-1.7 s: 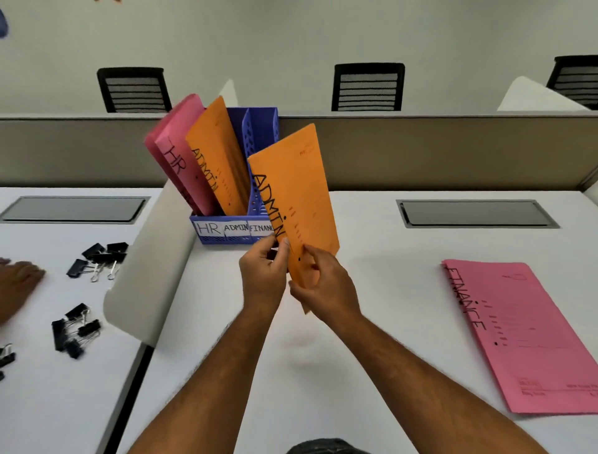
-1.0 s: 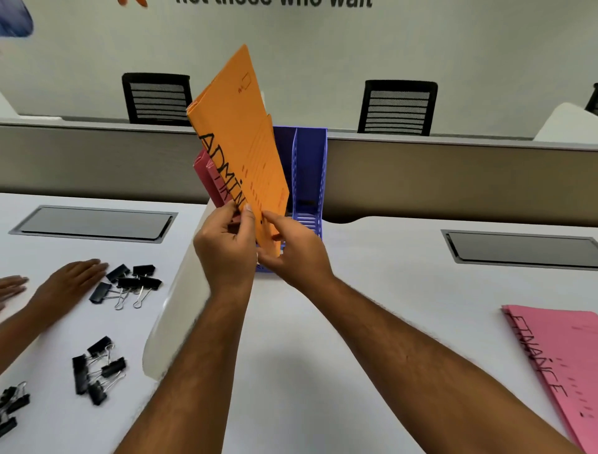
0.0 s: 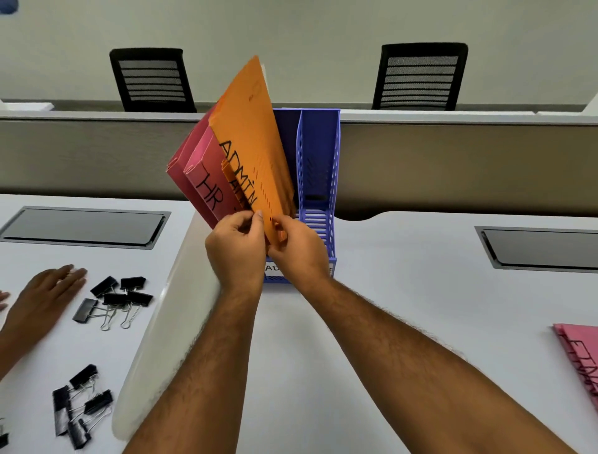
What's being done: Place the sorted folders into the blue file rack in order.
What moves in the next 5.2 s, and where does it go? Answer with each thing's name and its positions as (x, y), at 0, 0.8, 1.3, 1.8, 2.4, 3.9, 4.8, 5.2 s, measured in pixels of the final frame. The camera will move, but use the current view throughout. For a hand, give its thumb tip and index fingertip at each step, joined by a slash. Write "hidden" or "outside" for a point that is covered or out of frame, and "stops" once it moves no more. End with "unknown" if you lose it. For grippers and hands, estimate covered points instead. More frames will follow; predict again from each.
orange ADMIN folder: (254, 145) (250, 175) stops
pink FINANCE folder: (581, 356) (581, 356) (581, 356) (581, 356) outside (339, 202) (285, 130) (284, 135)
left hand: (255, 213)/(257, 216) (318, 327)/(309, 315) (471, 417)/(463, 392) outside/(595, 414) outside (376, 316)/(352, 291) (294, 203)/(281, 185) (291, 201)/(280, 184)
right hand: (266, 242)/(277, 216) (355, 339)/(367, 310) (511, 434)/(519, 404) outside outside (364, 360)/(378, 304) (293, 230)/(307, 203) (289, 230)/(303, 202)

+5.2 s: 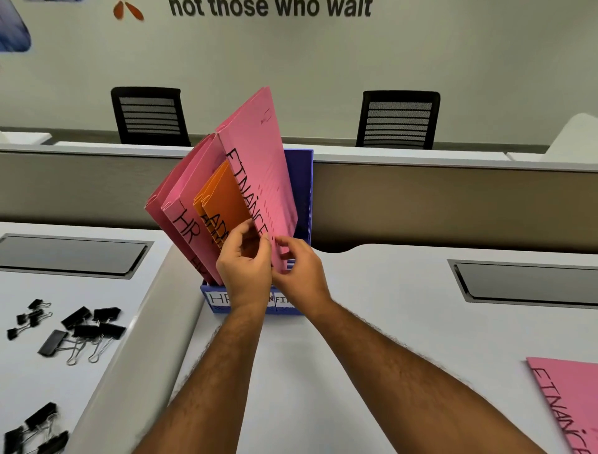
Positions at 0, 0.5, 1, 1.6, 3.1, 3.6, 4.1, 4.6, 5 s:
pink FINANCE folder: (262, 173) (269, 172) (275, 210) (270, 210) stops
pink FINANCE folder: (570, 401) (570, 401) (570, 401) (570, 401) (570, 401) (579, 440) (576, 442) (469, 347) (340, 279)
left hand: (263, 236)/(252, 220) (264, 239)/(255, 225) (272, 273)/(269, 268) (348, 369)/(348, 358) outside/(563, 446) outside outside (511, 429)/(504, 409) (369, 385)/(359, 364)
right hand: (262, 264)/(276, 237) (263, 263)/(277, 241) (274, 281)/(286, 265) (397, 398)/(406, 364) outside outside outside outside/(537, 430) (369, 438)/(386, 367)

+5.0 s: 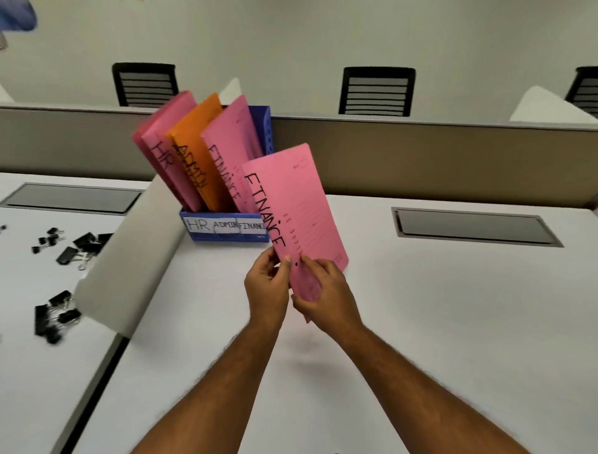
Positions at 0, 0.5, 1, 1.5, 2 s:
pink FINANCE folder: (295, 215) (218, 150) (217, 108) (226, 113) (243, 146)
left hand: (283, 255)/(279, 243) (218, 199)/(210, 189) (219, 158)/(212, 150) (225, 157)/(223, 157) (238, 183)/(240, 192)
right hand: (284, 292)/(302, 252) (225, 230)/(236, 195) (226, 186)/(233, 159) (232, 183)/(239, 159) (240, 197)/(246, 184)

